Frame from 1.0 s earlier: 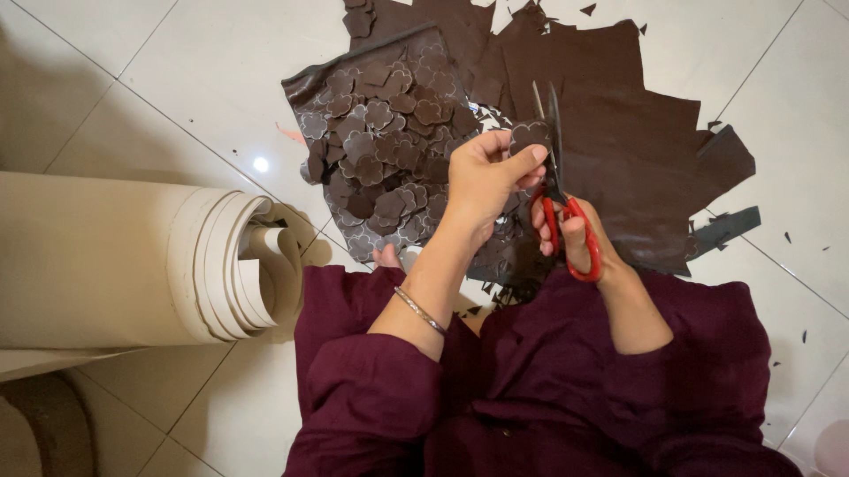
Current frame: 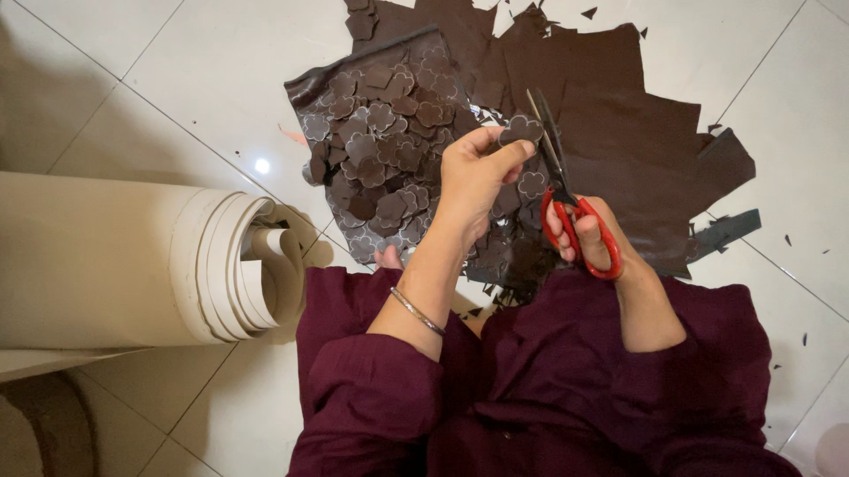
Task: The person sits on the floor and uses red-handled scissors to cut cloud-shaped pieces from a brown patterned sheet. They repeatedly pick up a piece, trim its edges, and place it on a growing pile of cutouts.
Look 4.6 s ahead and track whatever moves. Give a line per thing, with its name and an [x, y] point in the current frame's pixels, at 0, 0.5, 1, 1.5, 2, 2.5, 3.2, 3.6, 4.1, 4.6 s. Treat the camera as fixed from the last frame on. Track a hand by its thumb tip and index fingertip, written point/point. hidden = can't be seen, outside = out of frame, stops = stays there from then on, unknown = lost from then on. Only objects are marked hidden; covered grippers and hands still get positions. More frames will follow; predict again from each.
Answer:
red-handled scissors: [562, 195] [565, 191] [561, 194] [560, 194] [560, 195] [584, 179] [559, 192] stops
brown cloud-shaped cutout: [523, 134] [528, 139] [530, 143] [532, 144] [530, 143] [529, 167] [525, 151] stops
left hand: [528, 145]/[524, 142] [529, 152]/[529, 147] [533, 158]/[532, 145] [536, 160]/[534, 149] [533, 156]/[532, 148] [527, 173]/[534, 171] [526, 150]/[525, 140] [536, 155]/[531, 137] stops
right hand: [598, 222]/[564, 233] [590, 221]/[536, 207] [593, 228]/[527, 213] [591, 229]/[532, 222] [599, 228]/[550, 232] [563, 199]/[553, 198] [559, 216]/[531, 194] [566, 228]/[522, 202] [578, 226]/[523, 210] [588, 227]/[545, 224]

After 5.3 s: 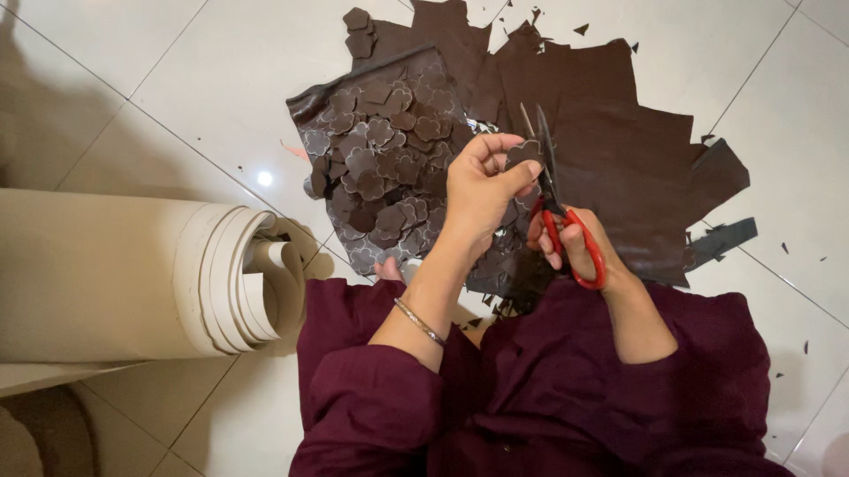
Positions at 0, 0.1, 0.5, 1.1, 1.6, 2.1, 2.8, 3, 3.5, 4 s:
red-handled scissors: [552, 203] [551, 204] [555, 197] [566, 199] [590, 176] [645, 157] [609, 158] [578, 164] [585, 178] [543, 204]
brown cloud-shaped cutout: hidden hidden hidden hidden hidden hidden [506, 155] [511, 169] [519, 167] [519, 156]
left hand: [533, 165]/[521, 143] [533, 163]/[522, 142] [533, 163]/[524, 144] [518, 163]/[515, 153] [412, 158]/[407, 149] [519, 151]/[520, 118] [521, 169]/[516, 146] [514, 175]/[510, 163] [523, 170]/[519, 164] [524, 159]/[515, 151]
right hand: [578, 229]/[538, 237] [579, 229]/[537, 237] [585, 224]/[540, 232] [588, 220]/[537, 214] [607, 177]/[557, 194] [695, 151]/[586, 162] [628, 151]/[552, 170] [578, 172]/[534, 178] [555, 198]/[538, 206] [546, 225]/[508, 209]

